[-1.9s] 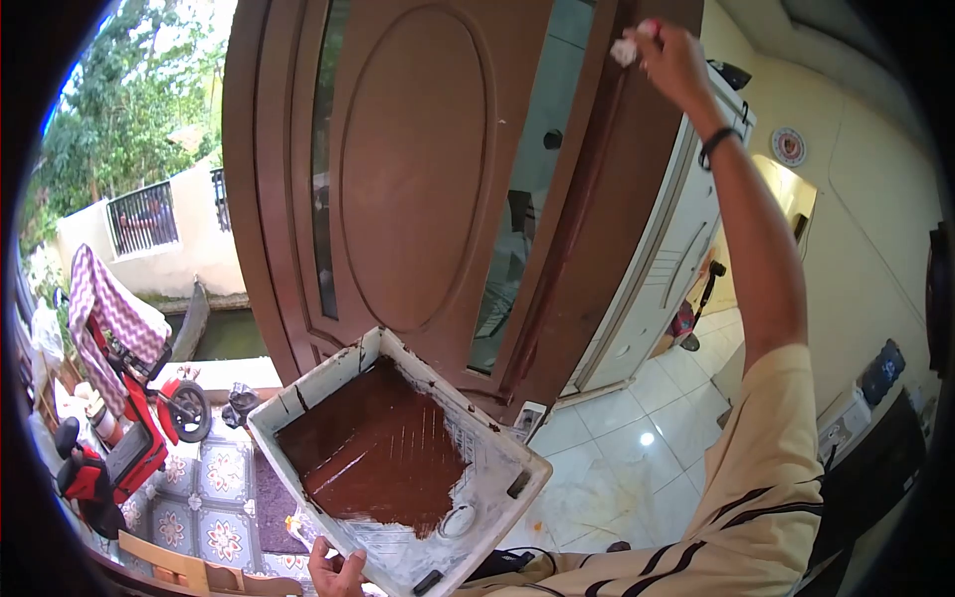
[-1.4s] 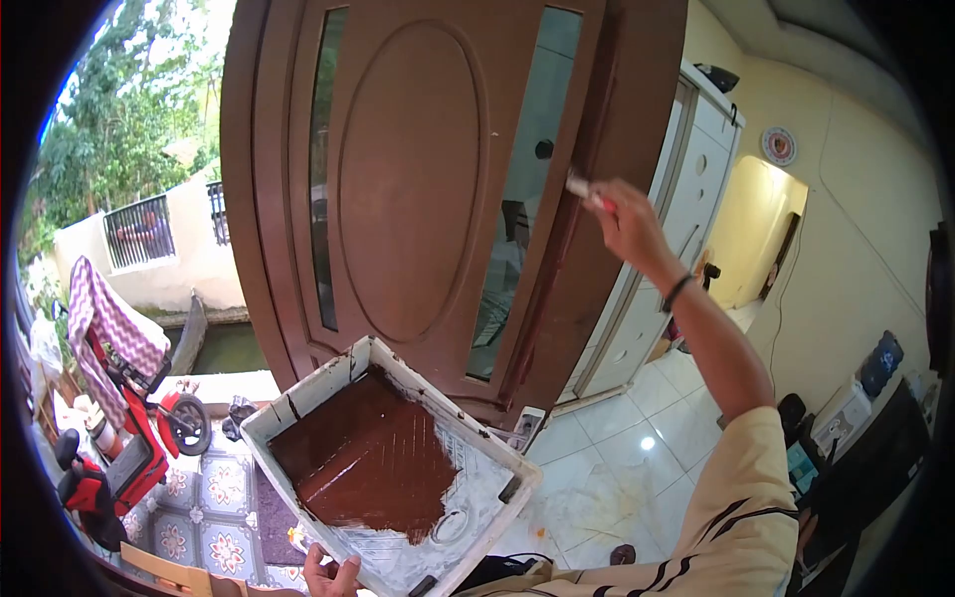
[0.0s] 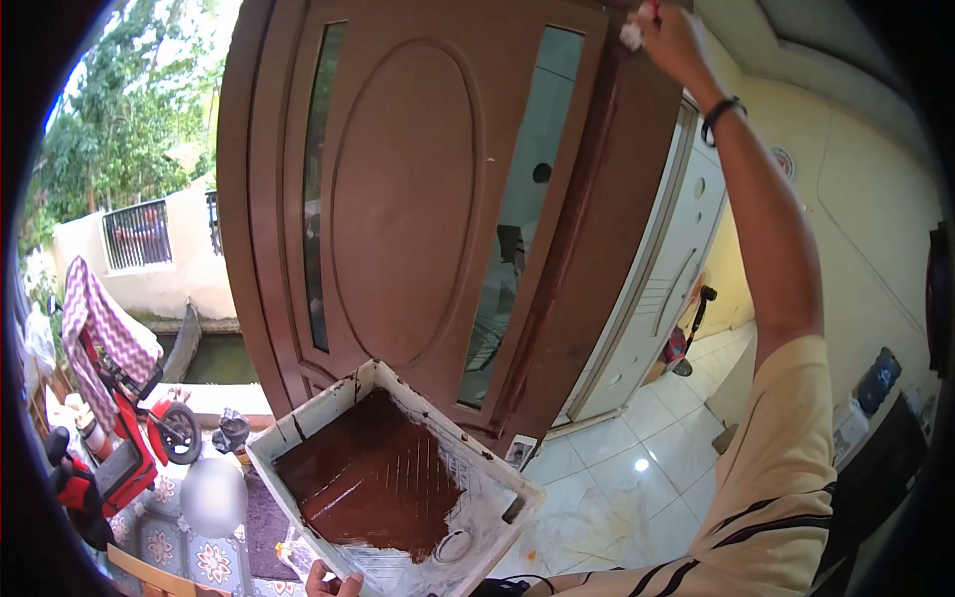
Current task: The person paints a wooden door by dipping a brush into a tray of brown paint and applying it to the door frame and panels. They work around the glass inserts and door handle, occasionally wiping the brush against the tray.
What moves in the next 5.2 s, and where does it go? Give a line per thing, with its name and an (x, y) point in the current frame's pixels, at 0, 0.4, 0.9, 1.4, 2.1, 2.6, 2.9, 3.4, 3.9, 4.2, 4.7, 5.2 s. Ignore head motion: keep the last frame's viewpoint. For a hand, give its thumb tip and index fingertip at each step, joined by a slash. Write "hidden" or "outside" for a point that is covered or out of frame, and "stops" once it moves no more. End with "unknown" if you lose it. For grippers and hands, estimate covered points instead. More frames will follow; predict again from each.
paintbrush with red-tipped handle: (634, 30) (616, 141) (634, 19) (641, 67) (651, 55) (629, 115) (629, 99) (634, 82) (647, 61) (647, 95) (522, 382) (592, 250)
right hand: (637, 5)/(641, 15) (622, 132)/(626, 138) (635, 17)/(645, 23) (636, 37)/(649, 48) (640, 51)/(654, 57) (622, 113)/(635, 123) (634, 81)/(638, 92) (647, 85)/(644, 74) (658, 49)/(657, 46) (646, 89)/(645, 87) (522, 399)/(520, 389) (597, 278)/(593, 265)

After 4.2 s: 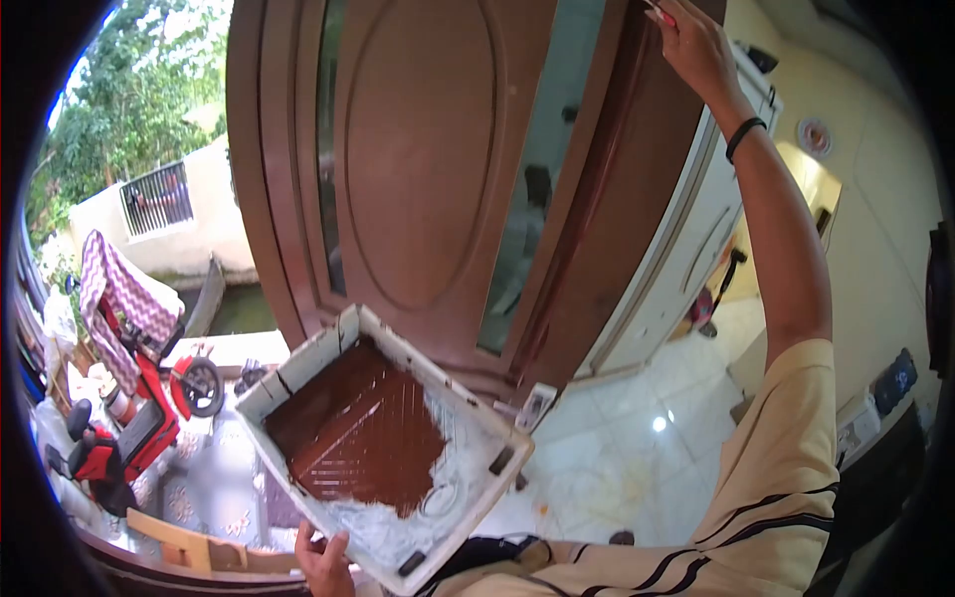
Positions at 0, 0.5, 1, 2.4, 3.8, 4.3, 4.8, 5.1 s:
paintbrush with red-tipped handle: (657, 12) (526, 333) (602, 189) (520, 357) (395, 389) (383, 406) (445, 437) (449, 442)
left hand: (340, 536)/(323, 512) (344, 537)/(327, 517) (345, 538)/(328, 518) (342, 535)/(324, 511) (350, 519)/(340, 511) (352, 518)/(342, 511) (357, 523)/(347, 515) (360, 524)/(350, 515)
right hand: (654, 5)/(653, 4) (525, 351)/(523, 340) (607, 222)/(602, 207) (531, 373)/(528, 361) (403, 403)/(401, 395) (394, 414)/(389, 403) (469, 441)/(464, 439) (473, 449)/(473, 438)

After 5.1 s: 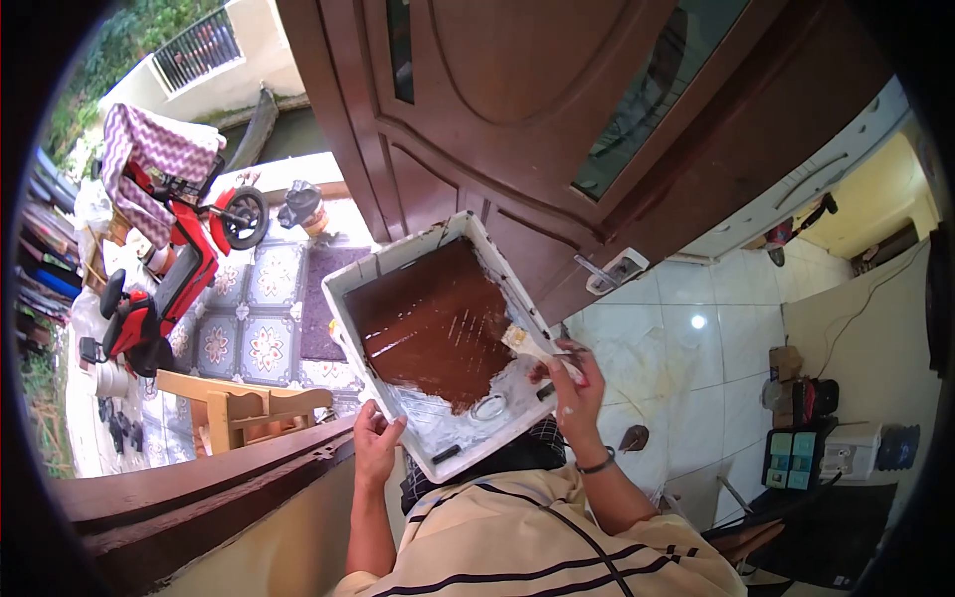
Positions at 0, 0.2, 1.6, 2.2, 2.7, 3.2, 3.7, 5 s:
white plastic paint tray: (443, 343) (444, 337) (432, 338) stops
paintbrush with red-tipped handle: (527, 345) (542, 360) (515, 259) (582, 241) (609, 246) (616, 248) (606, 243) (596, 232)
right hand: (552, 362)/(554, 345) (574, 393)/(597, 356) (529, 289)/(530, 276) (580, 257)/(585, 250) (605, 260)/(608, 253) (616, 258)/(619, 255) (598, 258)/(605, 250) (594, 253)/(594, 240)

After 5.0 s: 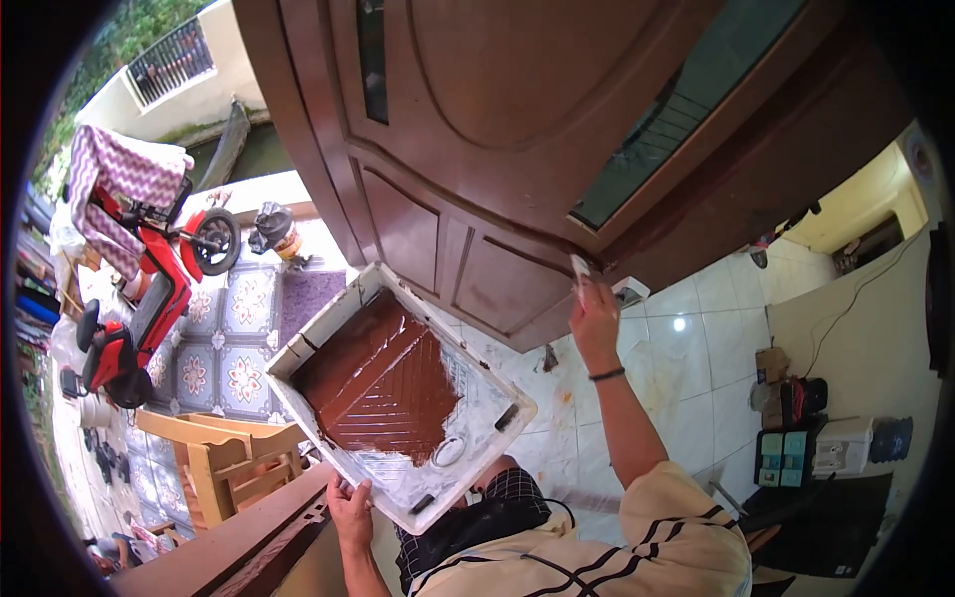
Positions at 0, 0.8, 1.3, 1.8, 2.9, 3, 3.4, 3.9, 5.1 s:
paintbrush with red-tipped handle: (582, 272) (535, 243) (541, 333) (415, 338) (630, 251) (651, 229) (644, 243) (681, 214) (778, 118)
right hand: (579, 296)/(579, 282) (534, 262)/(536, 252) (557, 360)/(563, 346) (428, 358)/(423, 349) (639, 259)/(639, 261) (662, 242)/(662, 241) (657, 253)/(662, 251) (693, 229)/(697, 229) (763, 168)/(780, 152)

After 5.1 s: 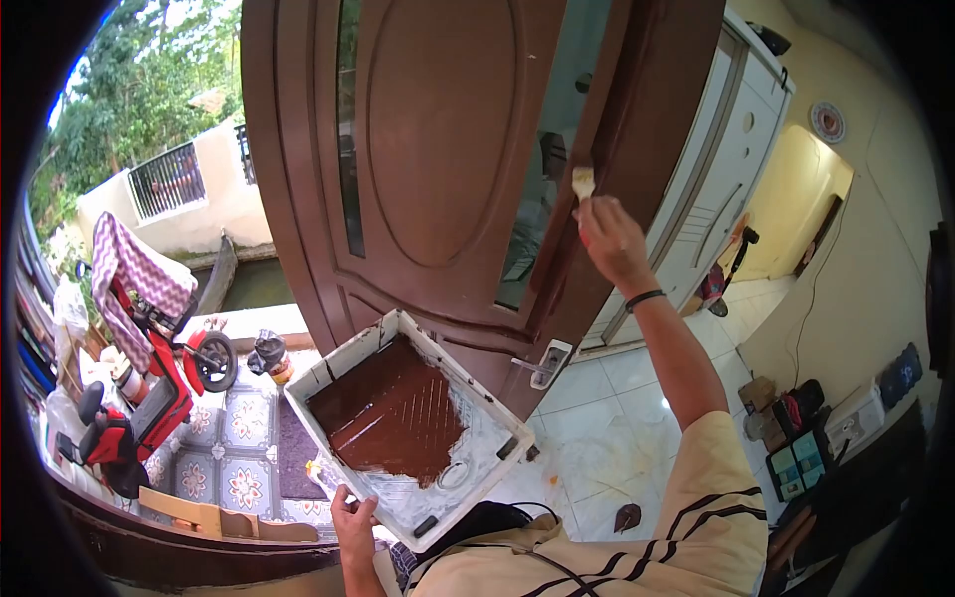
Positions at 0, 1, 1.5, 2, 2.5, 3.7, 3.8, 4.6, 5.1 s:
paintbrush with red-tipped handle: (583, 188) (611, 193) (606, 196) (568, 258) (561, 263) (642, 105) (619, 145) (585, 210) (582, 187)
right hand: (586, 219)/(588, 206) (622, 197)/(618, 198) (616, 204)/(613, 205) (582, 259)/(580, 259) (574, 264)/(574, 265) (655, 113)/(650, 116) (635, 134)/(634, 139) (595, 215)/(597, 214) (585, 212)/(589, 204)

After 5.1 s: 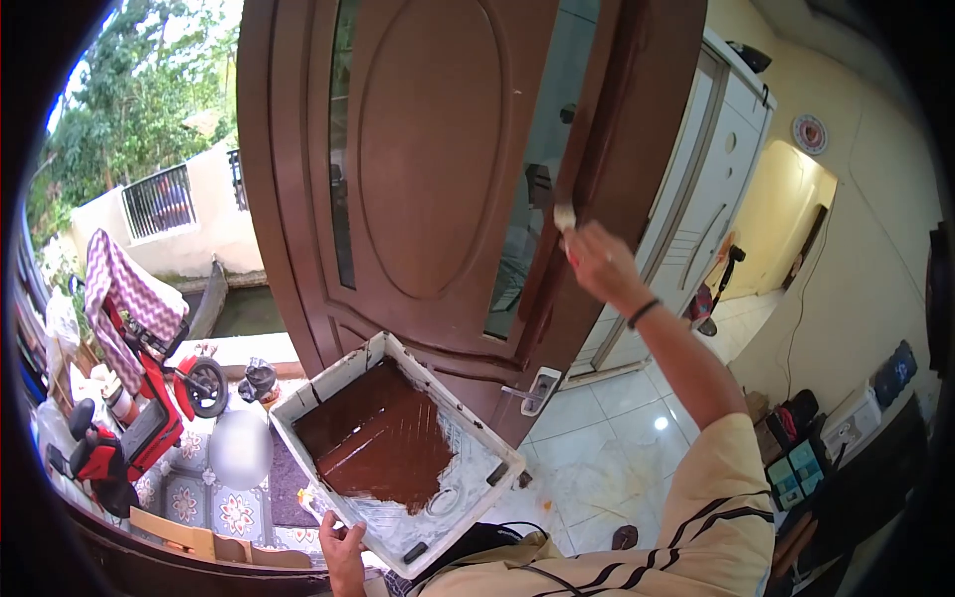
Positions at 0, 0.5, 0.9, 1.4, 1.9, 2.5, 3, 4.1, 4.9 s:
paintbrush with red-tipped handle: (566, 222) (643, 46) (610, 157) (666, 25) (657, 39) (633, 75) (637, 16) outside outside
left hand: (358, 527)/(347, 511) (360, 522)/(340, 506) (357, 520)/(341, 504) (362, 512)/(342, 494) (364, 514)/(345, 495) (362, 515)/(342, 497) (365, 519)/(346, 498) (372, 529)/(346, 510) (378, 535)/(352, 515)
right hand: (568, 247)/(572, 239) (652, 51)/(651, 52) (623, 162)/(626, 166) (685, 18)/(678, 32) (683, 29)/(673, 40) (652, 58)/(649, 71) (647, 44)/(644, 33) outside outside

